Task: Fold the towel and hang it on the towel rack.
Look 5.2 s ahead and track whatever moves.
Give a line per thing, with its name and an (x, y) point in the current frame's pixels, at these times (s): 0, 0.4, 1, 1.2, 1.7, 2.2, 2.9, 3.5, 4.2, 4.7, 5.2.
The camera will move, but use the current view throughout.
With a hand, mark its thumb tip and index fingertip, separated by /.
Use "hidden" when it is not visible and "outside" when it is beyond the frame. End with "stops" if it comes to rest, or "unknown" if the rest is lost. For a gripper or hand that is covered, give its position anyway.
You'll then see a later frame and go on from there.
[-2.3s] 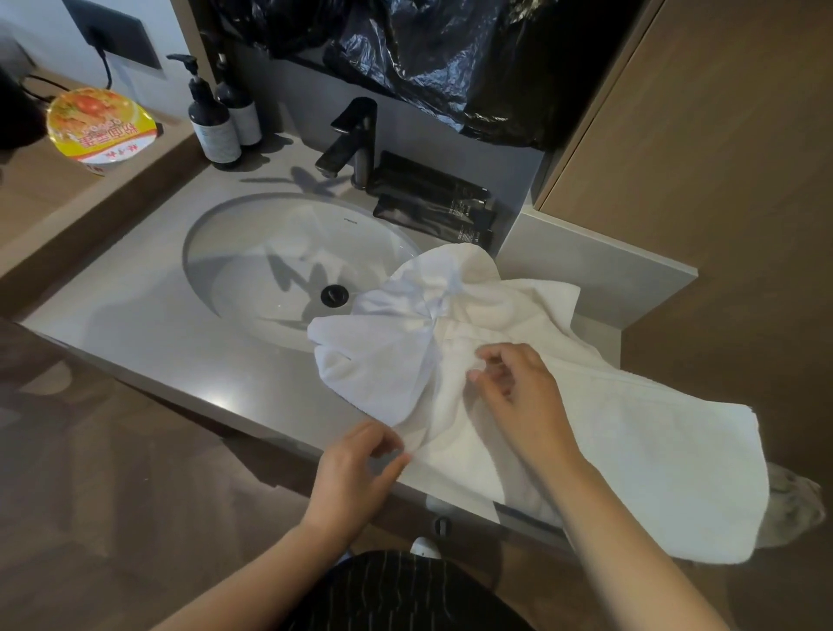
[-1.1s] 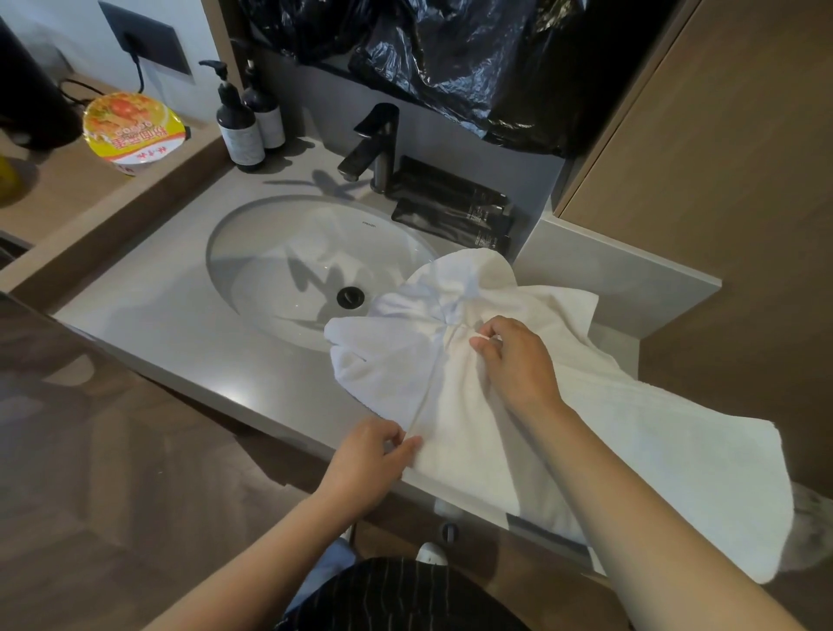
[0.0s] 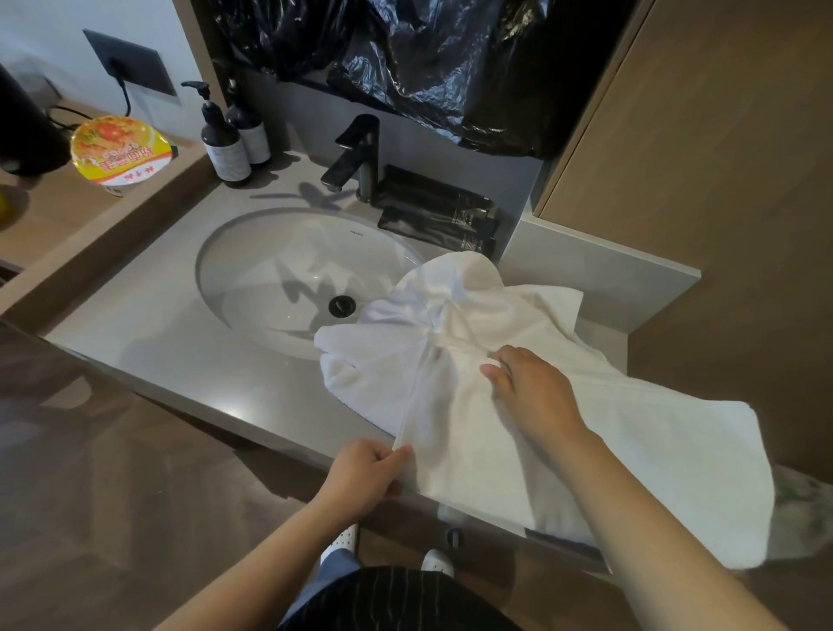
white hand towel: (586, 449) (587, 449) (600, 456) (616, 455) (626, 466) (641, 470) (621, 451) (610, 429) (832, 286) outside hidden
left hand: (410, 444)/(404, 481) (414, 437)/(399, 468) (445, 409)/(431, 419) (476, 385)/(449, 400) (537, 349)/(546, 326) (552, 364)/(575, 355) (555, 352)/(566, 332) (553, 314)/(544, 314) outside unknown
right hand: (490, 360)/(496, 361) (487, 351)/(496, 360) (507, 401)/(501, 384) (542, 393)/(535, 389) (611, 420)/(604, 412) (596, 377)/(609, 388) (620, 396)/(622, 389) (639, 378)/(649, 383) unknown

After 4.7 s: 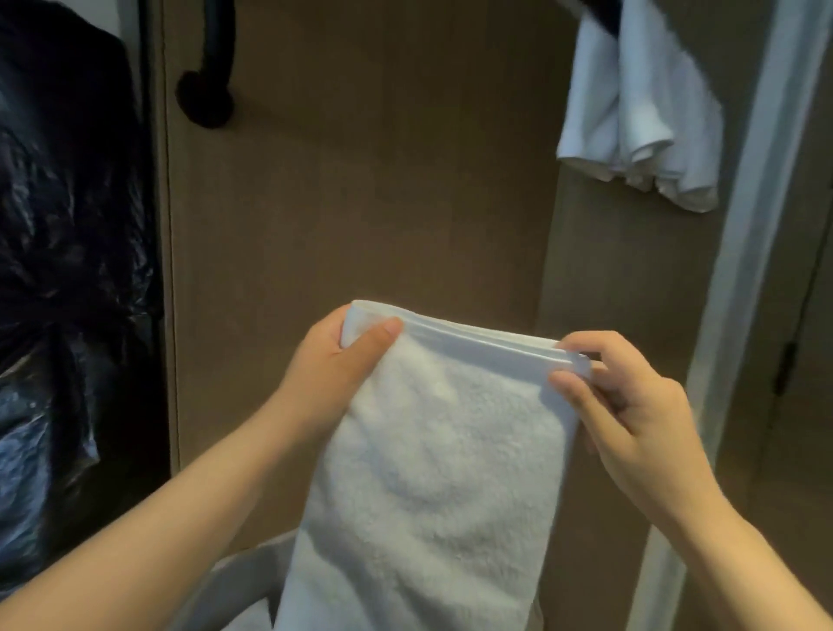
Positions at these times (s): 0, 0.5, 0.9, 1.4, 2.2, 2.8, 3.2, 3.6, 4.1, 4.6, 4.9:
white hand towel: (436, 488) (705, 527) (699, 434) (566, 338) (535, 275) (535, 190) (535, 141) (506, 98) (508, 116) (536, 116) (540, 116)
left hand: (393, 319)/(400, 326) (612, 301)/(612, 314) (614, 278)/(615, 289) (563, 203)/(557, 215) (521, 141)/(485, 165) outside/(491, 21) outside outside outside outside outside
right hand: (555, 378)/(553, 349) outside (824, 299)/outside (663, 262)/(641, 259) (583, 173)/(574, 188) (610, 98)/(607, 77) (615, 24)/outside outside outside outside outside

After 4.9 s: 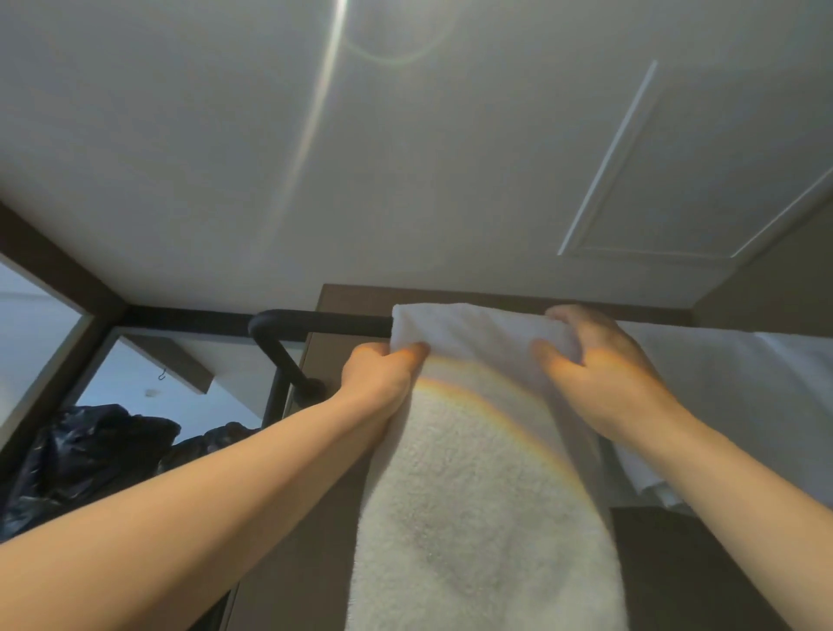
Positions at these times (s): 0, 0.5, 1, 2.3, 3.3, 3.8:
white hand towel: (488, 475) (473, 475) (490, 431) (483, 428) (484, 391) (481, 392)
left hand: (423, 344)/(421, 365) (423, 332)/(417, 348) (419, 285)/(394, 280) (416, 355)/(410, 365) (418, 317)/(387, 341) (430, 410)/(425, 425)
right hand: (533, 340)/(543, 308) (561, 365)/(558, 376) (550, 304)/(572, 322) (551, 356)/(555, 380) (550, 315)/(567, 331) (546, 424)/(548, 442)

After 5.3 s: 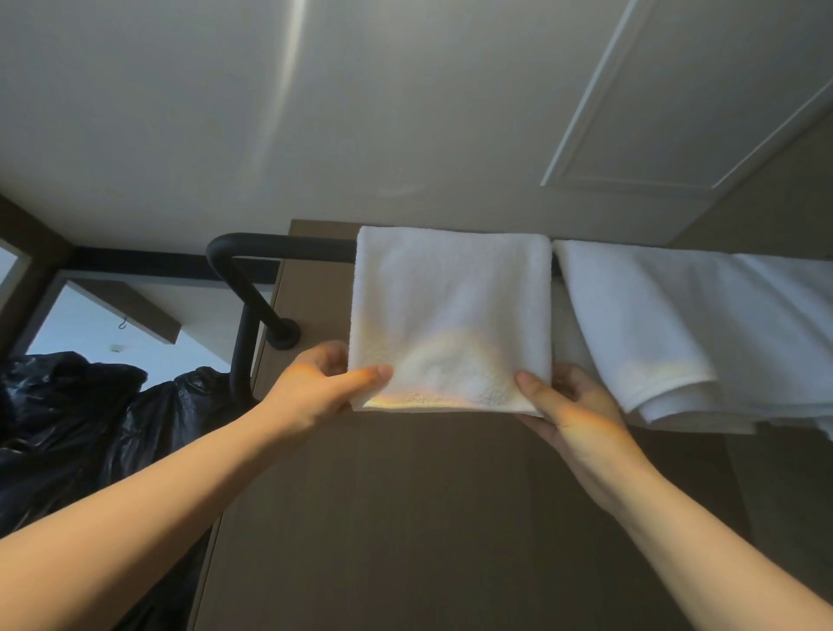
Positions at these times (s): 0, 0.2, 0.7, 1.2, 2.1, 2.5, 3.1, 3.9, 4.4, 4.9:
white hand towel: (452, 321) (450, 322) (451, 319) (448, 319) (465, 325) (465, 326) (470, 324) hidden hidden hidden
left hand: (398, 376)/(376, 361) (393, 370)/(360, 345) (399, 303)/(390, 323) (407, 307)/(386, 310) (424, 309)/(403, 311) (421, 316)/(405, 321) (417, 610)/(404, 586) unknown
right hand: (521, 375)/(522, 369) (523, 376)/(518, 370) (530, 371)/(526, 387) (483, 259)/(486, 231) (446, 234)/(464, 250) (457, 246)/(475, 251) (491, 590)/(477, 520) outside unknown

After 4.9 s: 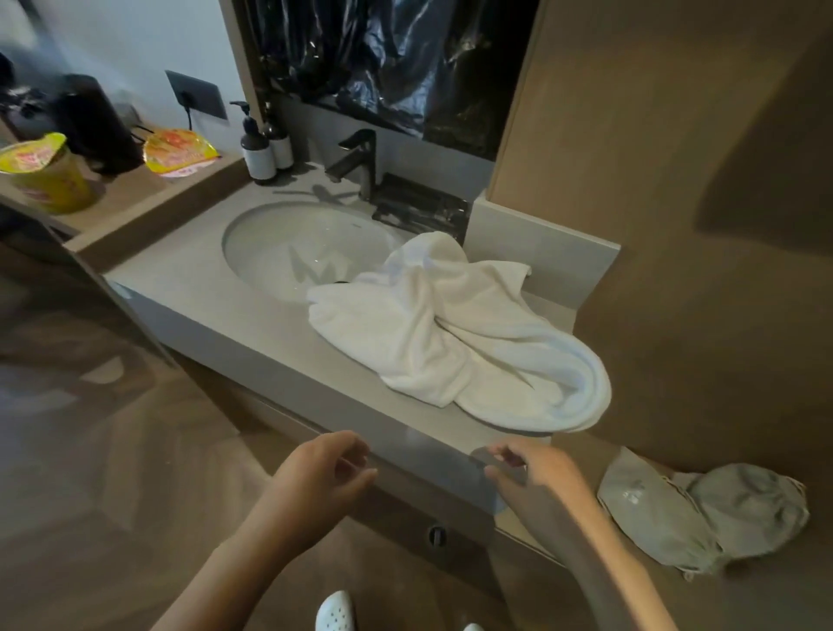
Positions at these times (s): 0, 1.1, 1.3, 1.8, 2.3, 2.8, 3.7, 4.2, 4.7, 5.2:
white hand towel: (391, 332) (391, 332) (391, 332) (374, 328) (388, 242) (408, 234) (404, 303) (406, 319) (367, 312) (380, 302)
left hand: (378, 473)/(378, 459) (354, 326)/(347, 311) (359, 322)/(353, 303) (349, 309)/(325, 308) (367, 207)/(369, 189) (418, 221)/(396, 221) (412, 269)/(394, 265) (375, 245)/(363, 252) (400, 229)/(398, 230) (380, 203)/(383, 201)
right hand: (483, 461)/(483, 456) (421, 340)/(443, 320) (418, 336)/(454, 326) (423, 324)/(423, 338) (432, 202)/(429, 211) (483, 119)/(482, 122) (449, 247)/(467, 253) (514, 252)/(518, 261) (428, 249)/(429, 244) (494, 260)/(489, 279)

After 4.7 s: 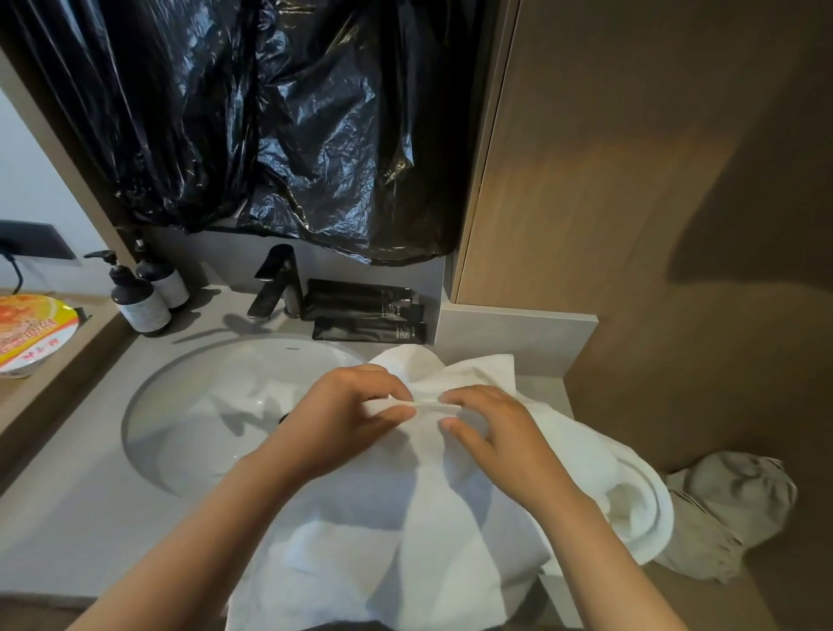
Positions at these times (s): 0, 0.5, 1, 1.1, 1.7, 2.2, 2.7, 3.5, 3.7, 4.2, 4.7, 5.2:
white hand towel: (397, 527) (408, 504) (457, 441) (457, 452) (423, 399) (465, 441) (434, 436) (428, 451) (430, 459) (397, 440) (407, 440) (432, 423)
left hand: (410, 410)/(410, 413) (364, 374)/(369, 372) (490, 329)/(501, 276) (488, 324)/(497, 320) (380, 223)/(387, 235) (466, 319)/(463, 280) (426, 301)/(426, 313) (465, 345)/(460, 291) (483, 350)/(471, 358) (413, 294)/(410, 325) (447, 272)/(441, 302) (446, 279)/(433, 312)
right hand: (444, 415)/(437, 401) (529, 409)/(534, 436) (513, 291)/(502, 289) (512, 296)/(499, 298) (559, 328)/(592, 378) (494, 295)/(512, 344) (488, 334)/(501, 371) (510, 306)/(520, 351) (495, 297)/(492, 330) (529, 363)/(525, 373) (461, 397)/(485, 387) (569, 316)/(560, 329)

